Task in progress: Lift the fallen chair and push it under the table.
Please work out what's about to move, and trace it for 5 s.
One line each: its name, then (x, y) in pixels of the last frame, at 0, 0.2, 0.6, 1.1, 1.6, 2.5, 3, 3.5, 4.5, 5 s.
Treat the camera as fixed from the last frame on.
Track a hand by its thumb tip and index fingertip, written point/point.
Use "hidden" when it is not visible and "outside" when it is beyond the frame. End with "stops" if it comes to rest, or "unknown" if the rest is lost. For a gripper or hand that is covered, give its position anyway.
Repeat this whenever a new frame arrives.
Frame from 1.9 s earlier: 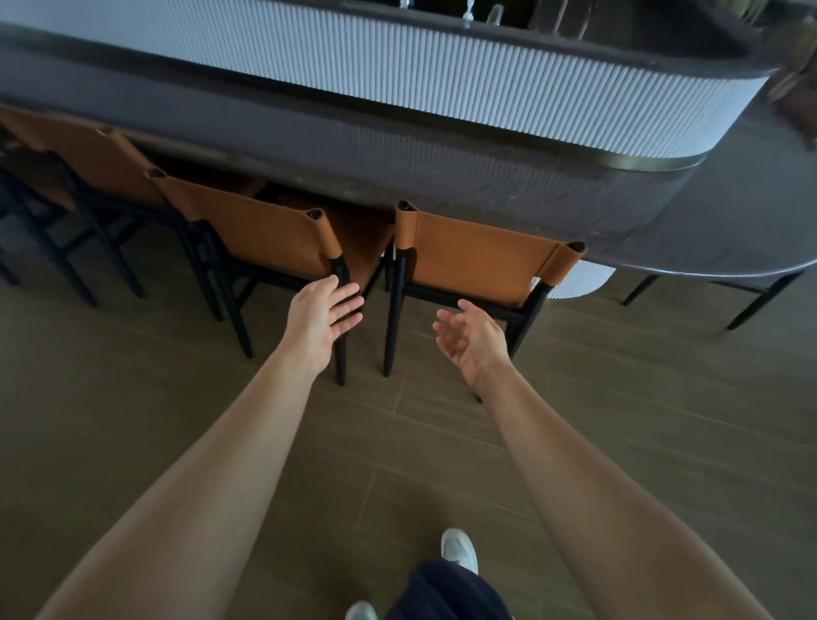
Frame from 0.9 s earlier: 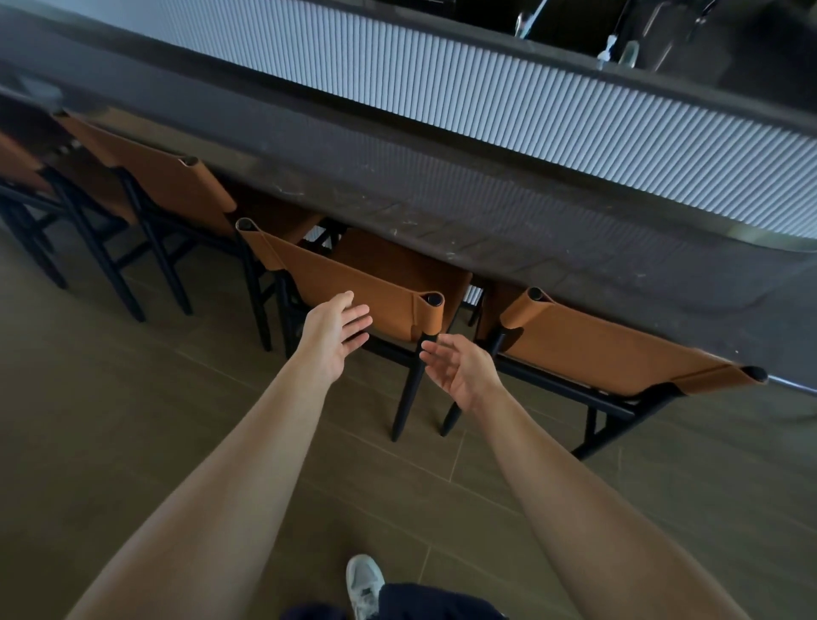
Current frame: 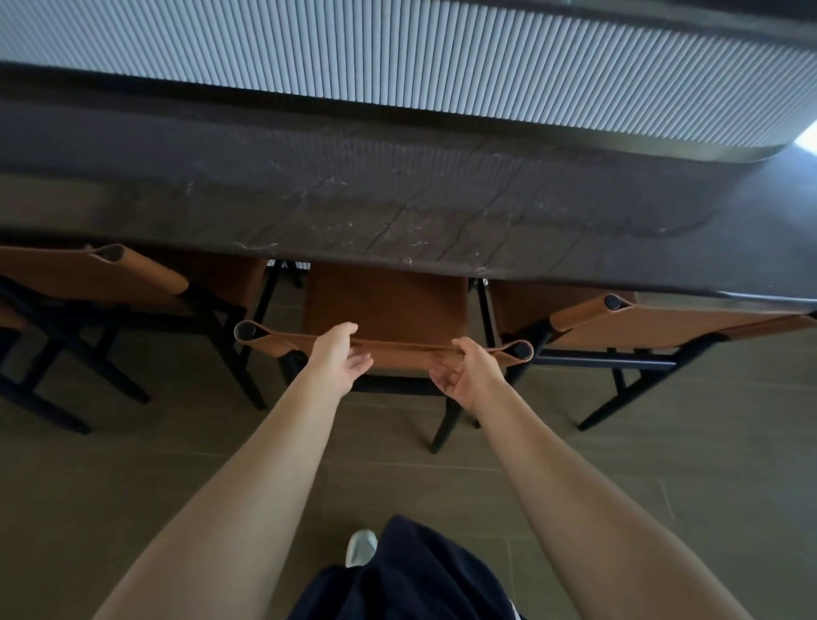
tan leather chair with black legs: (386, 354) (387, 354) (389, 338) (389, 321) (393, 335) (393, 307) (388, 307) (376, 306) (369, 300) (372, 299)
left hand: (358, 330)/(350, 333) (343, 331)/(340, 335) (351, 311)/(343, 312) (349, 292)/(347, 296) (343, 315)/(344, 315) (351, 292)/(348, 285) (335, 280)/(329, 284) (320, 285)/(311, 283) (316, 271)/(312, 267) (331, 275)/(322, 264)
right hand: (451, 343)/(446, 346) (444, 343)/(442, 349) (446, 326)/(443, 326) (447, 302)/(450, 301) (447, 325)/(451, 322) (449, 303)/(454, 298) (449, 293)/(449, 291) (433, 293)/(437, 287) (426, 285)/(429, 287) (425, 287)/(434, 284)

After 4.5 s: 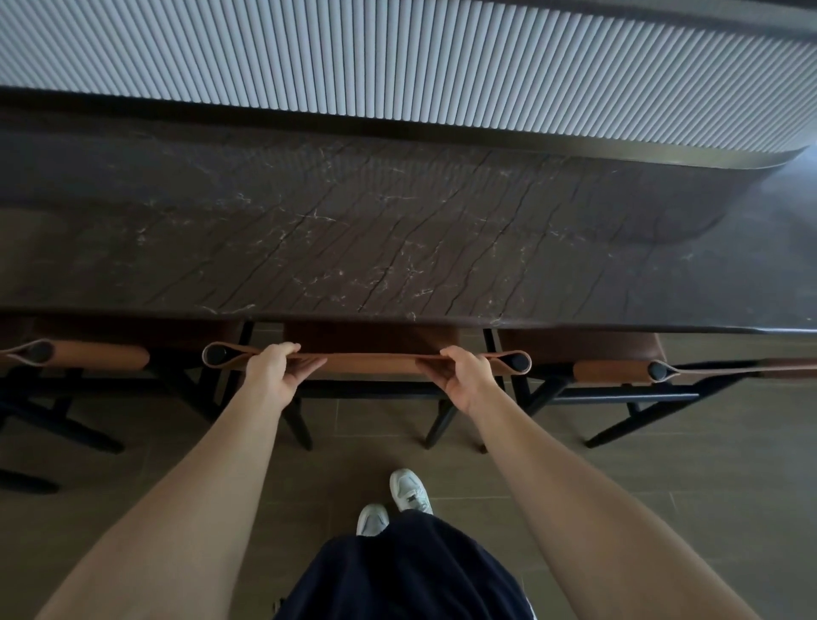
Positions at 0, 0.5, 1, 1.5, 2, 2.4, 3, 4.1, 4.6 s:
left hand: (304, 347)/(299, 340) (323, 352)/(311, 336) (326, 348)/(316, 344) (302, 431)/(302, 409) (169, 557)/(177, 505) outside outside outside outside
right hand: (437, 354)/(439, 350) (436, 355)/(444, 346) (445, 349)/(441, 352) (479, 409)/(461, 399) (386, 481)/(364, 469) (150, 549)/(132, 540) outside outside outside/(9, 341)

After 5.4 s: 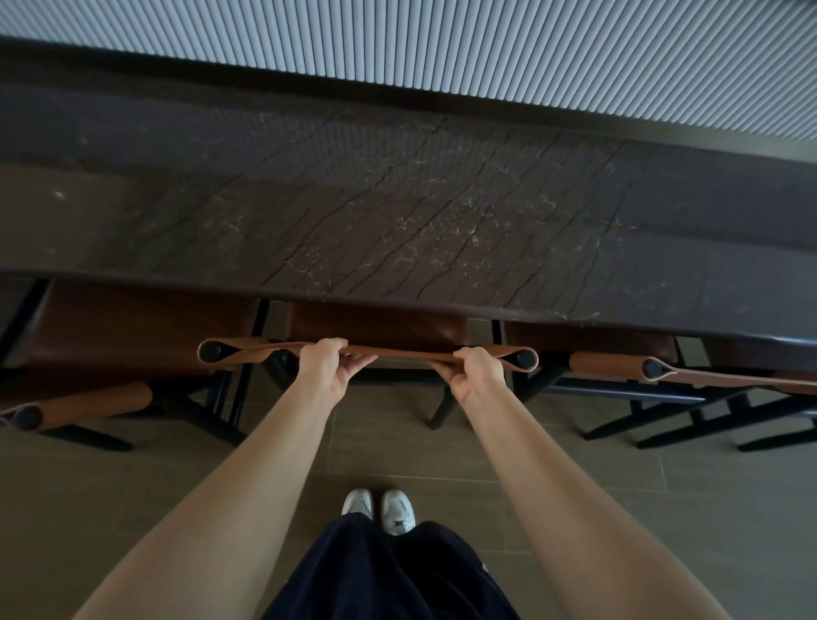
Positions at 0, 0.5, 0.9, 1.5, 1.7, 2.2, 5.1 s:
tan leather chair with black legs: (25, 415) (25, 415) (25, 415) (25, 415) (25, 415) (25, 415) outside
left hand: (350, 345)/(341, 333) (351, 344)/(343, 331) (350, 341)/(343, 331) (337, 344)/(333, 342) (330, 355)/(328, 350) (225, 419)/(227, 394) outside
right hand: (451, 358)/(454, 347) (450, 351)/(454, 342) (450, 347)/(453, 342) (465, 346)/(460, 348) (453, 356)/(450, 359) (358, 399)/(362, 384) outside/(2, 392)

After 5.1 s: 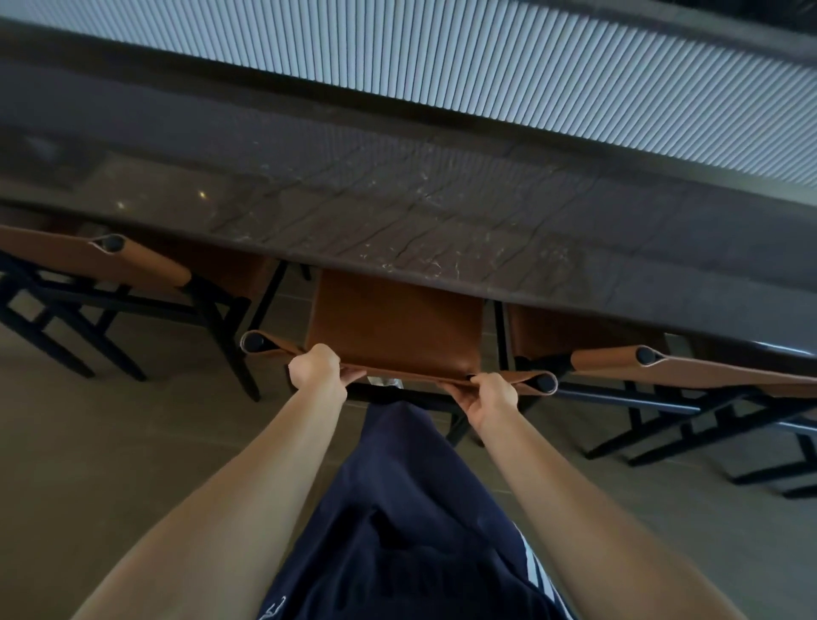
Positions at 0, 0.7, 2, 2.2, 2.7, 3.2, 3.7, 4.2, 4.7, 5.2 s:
tan leather chair with black legs: (398, 375) (408, 322) (390, 316) stops
left hand: (333, 362)/(328, 355) (355, 304)/(338, 293) (337, 295)/(320, 290) (337, 289)/(320, 285) (340, 280)/(331, 283) (342, 286)/(336, 286) (339, 364)/(340, 344) (153, 497)/(150, 462) outside outside
right hand: (469, 386)/(470, 374) (474, 324)/(477, 317) (458, 313)/(459, 307) (458, 308)/(462, 303) (458, 298)/(457, 304) (477, 302)/(470, 311) (499, 358)/(474, 355) (400, 420)/(373, 425) (166, 440)/(151, 441) (11, 392)/(16, 393)

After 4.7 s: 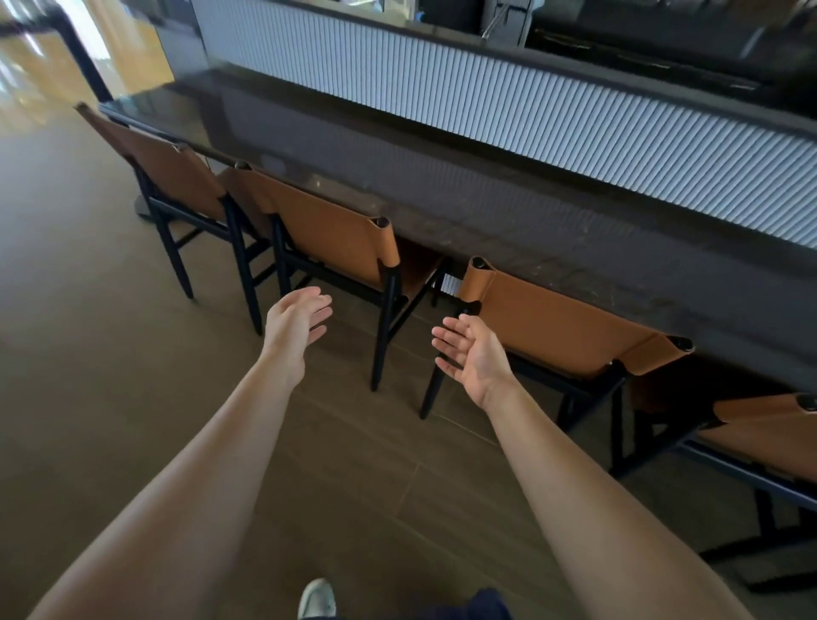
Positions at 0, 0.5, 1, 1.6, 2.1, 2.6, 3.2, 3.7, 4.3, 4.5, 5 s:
tan leather chair with black legs: (319, 230) (319, 230) (319, 230) (319, 230) (330, 235) (337, 240) (338, 244) (348, 241) (346, 239) stops
left hand: (324, 300)/(320, 289) (257, 248)/(264, 249) (277, 182)/(280, 195) (289, 170)/(287, 183) (291, 190)/(290, 192) (297, 194)/(300, 201) (297, 198)/(295, 198) (307, 191)/(313, 199) (308, 190)/(308, 195) (310, 190)/(309, 193) (306, 183)/(307, 188)
right hand: (458, 319)/(440, 322) (365, 275)/(354, 281) (355, 214)/(354, 233) (352, 201)/(350, 216) (354, 218)/(368, 222) (361, 221)/(372, 216) (361, 224)/(371, 220) (373, 222)/(384, 218) (370, 219)/(379, 216) (370, 217)/(376, 214) (373, 211)/(372, 217)

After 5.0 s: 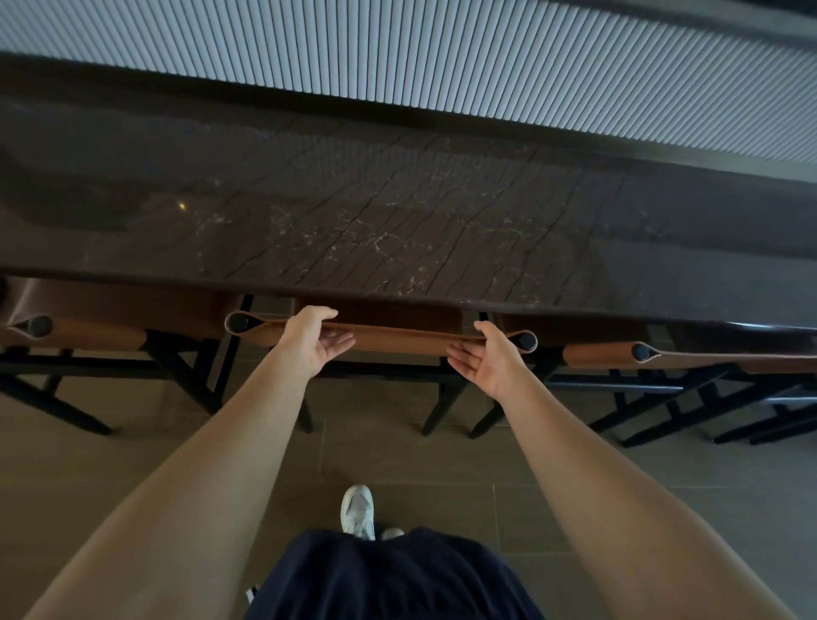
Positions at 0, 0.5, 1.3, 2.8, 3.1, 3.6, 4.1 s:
tan leather chair with black legs: (23, 331) (23, 331) (23, 331) (23, 331) (7, 335) (30, 334) (32, 339)
left hand: (340, 317)/(331, 313) (347, 348)/(332, 325) outside outside outside outside outside
right hand: (470, 327)/(467, 333) (481, 345)/(472, 343) (236, 385)/(221, 380) outside outside/(4, 315) outside/(24, 320) outside/(17, 322)

